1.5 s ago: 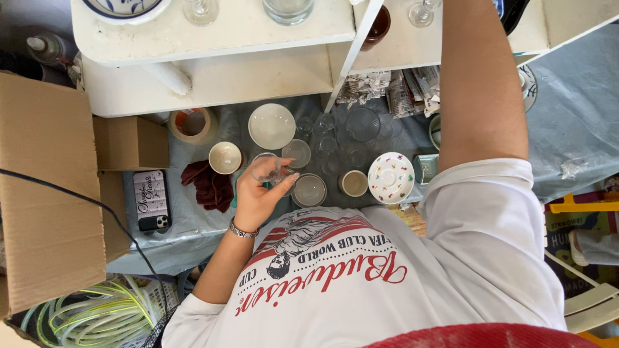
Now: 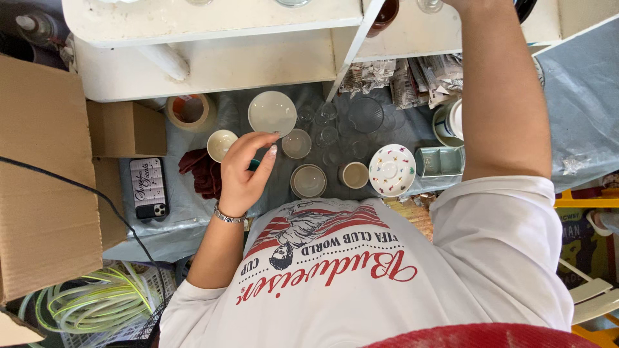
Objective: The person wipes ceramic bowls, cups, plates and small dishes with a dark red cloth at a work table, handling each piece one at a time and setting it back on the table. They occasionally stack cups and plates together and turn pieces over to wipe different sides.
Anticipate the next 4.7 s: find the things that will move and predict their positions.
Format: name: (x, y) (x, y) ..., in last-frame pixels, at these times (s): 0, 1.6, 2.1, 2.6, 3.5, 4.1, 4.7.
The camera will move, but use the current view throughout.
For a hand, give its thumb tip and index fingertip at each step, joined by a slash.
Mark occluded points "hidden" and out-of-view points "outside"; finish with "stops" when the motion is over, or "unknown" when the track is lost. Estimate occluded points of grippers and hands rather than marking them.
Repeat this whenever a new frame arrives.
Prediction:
blue and white floral plate: hidden hidden outside (71, 10) (312, 113) (363, 128) (341, 148)
tan marbled ceramic mug: hidden hidden hidden hidden (359, 130) (514, 76) (506, 20)

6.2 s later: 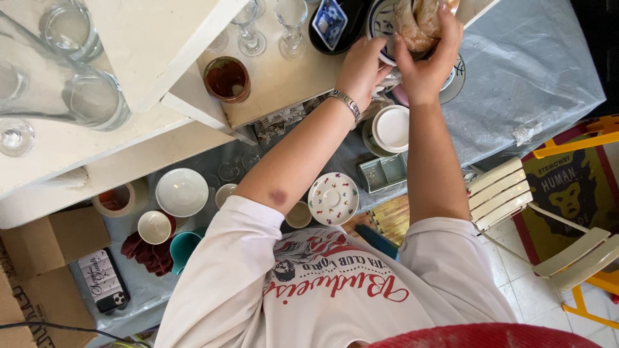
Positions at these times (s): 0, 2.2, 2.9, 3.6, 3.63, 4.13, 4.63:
blue and white floral plate: (391, 27) hidden hidden (386, 41) stops
clear stemmed flute glass: (14, 135) (31, 113) (3, 136) (309, 200) (314, 197) (374, 174) (476, 142)
tall clear pilsner glass: (68, 87) hidden (444, 88) (497, 95) (498, 94) (485, 92) (485, 92)
left hand: (382, 40)/(386, 42) (34, 101)/(10, 108) (15, 141)/outside (322, 202)/(317, 188) (328, 201)/(324, 186) (376, 185)/(375, 171) (405, 188)/(409, 165)

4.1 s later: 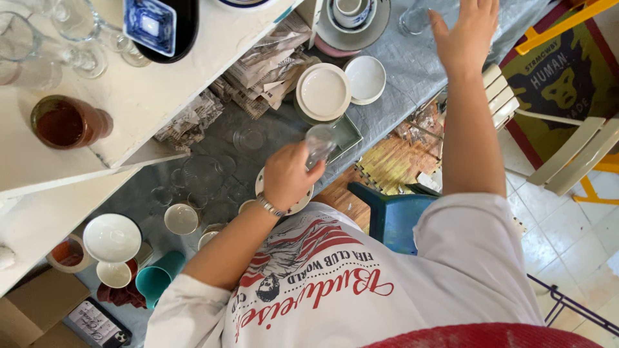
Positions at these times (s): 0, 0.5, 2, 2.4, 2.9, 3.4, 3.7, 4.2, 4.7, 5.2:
clear stemmed flute glass: (319, 145) (428, 72) hidden hidden hidden hidden hidden (416, 35) stops
tall clear pilsner glass: hidden hidden hidden hidden (389, 203) (505, 9) outside outside outside outside
tall clear flared glass: hidden hidden hidden outside outside (396, 112) outside outside outside outside
left hand: (323, 158)/(315, 144) (353, 153)/(350, 127) unknown
right hand: (434, 20)/outside (420, 71)/(429, 59) (69, 134)/(22, 119) unknown

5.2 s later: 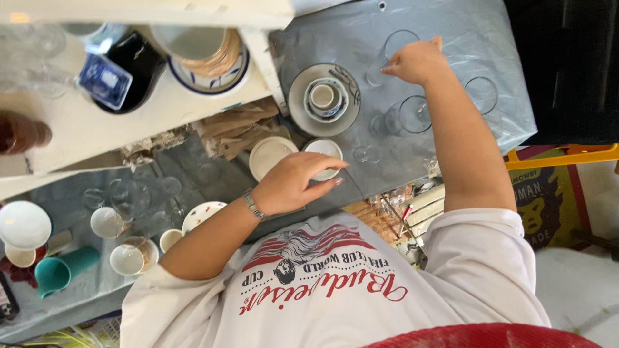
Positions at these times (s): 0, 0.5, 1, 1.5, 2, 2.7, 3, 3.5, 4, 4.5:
left hand: (336, 185)/(343, 166) (118, 246)/(114, 227) outside outside outside outside outside outside outside outside
right hand: (383, 70)/(392, 66) (432, 71)/(451, 60) (99, 290)/(69, 265) (7, 106)/(8, 76) unknown

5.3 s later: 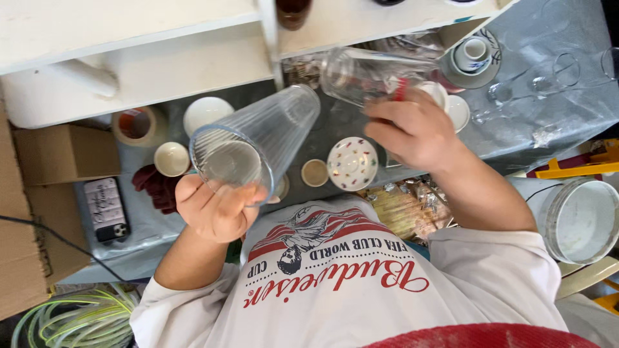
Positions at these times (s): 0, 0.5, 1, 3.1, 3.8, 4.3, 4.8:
ribbed clear glass pitcher: (251, 147) (440, 121) (469, 118) hidden (501, 5) (509, 8) (509, 8)
clear glass with red print: (372, 77) (614, 39) (571, 23) (539, 52) stops
stack of grey dish, bowls and cups: (472, 56) (472, 56) (472, 56) (472, 56) (472, 56) (472, 56) (447, 63)
left hand: (267, 180)/(249, 186) (435, 158)/(429, 150) (454, 148)/(472, 140) outside outside outside (441, 71)/(415, 69)
right hand: (379, 131)/(370, 126) outside (580, 9)/(572, 8) unknown

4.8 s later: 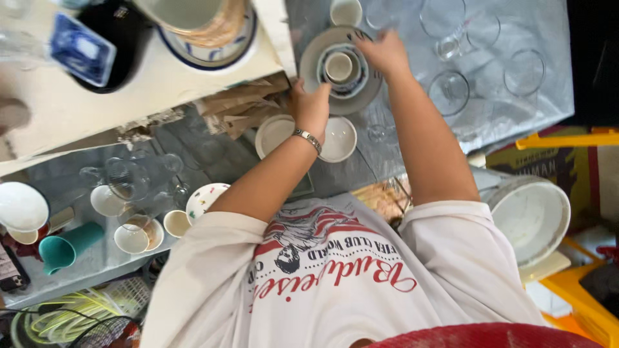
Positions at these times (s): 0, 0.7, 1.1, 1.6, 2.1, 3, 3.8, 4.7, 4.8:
stack of grey dish, bowls and cups: (340, 71) (341, 69) (342, 68) (345, 65) (362, 59) (229, 175) outside outside outside
left hand: (328, 84)/(305, 79) (327, 51)/(315, 69) (326, 52)/(319, 65) (328, 52)/(321, 56) (338, 54)/(338, 66) (182, 184)/(191, 161) outside outside outside
right hand: (352, 37)/(372, 35) (353, 38)/(354, 42) (354, 40)/(351, 40) (357, 39)/(356, 39) (381, 31)/(380, 20) (256, 153)/(270, 118) outside outside outside

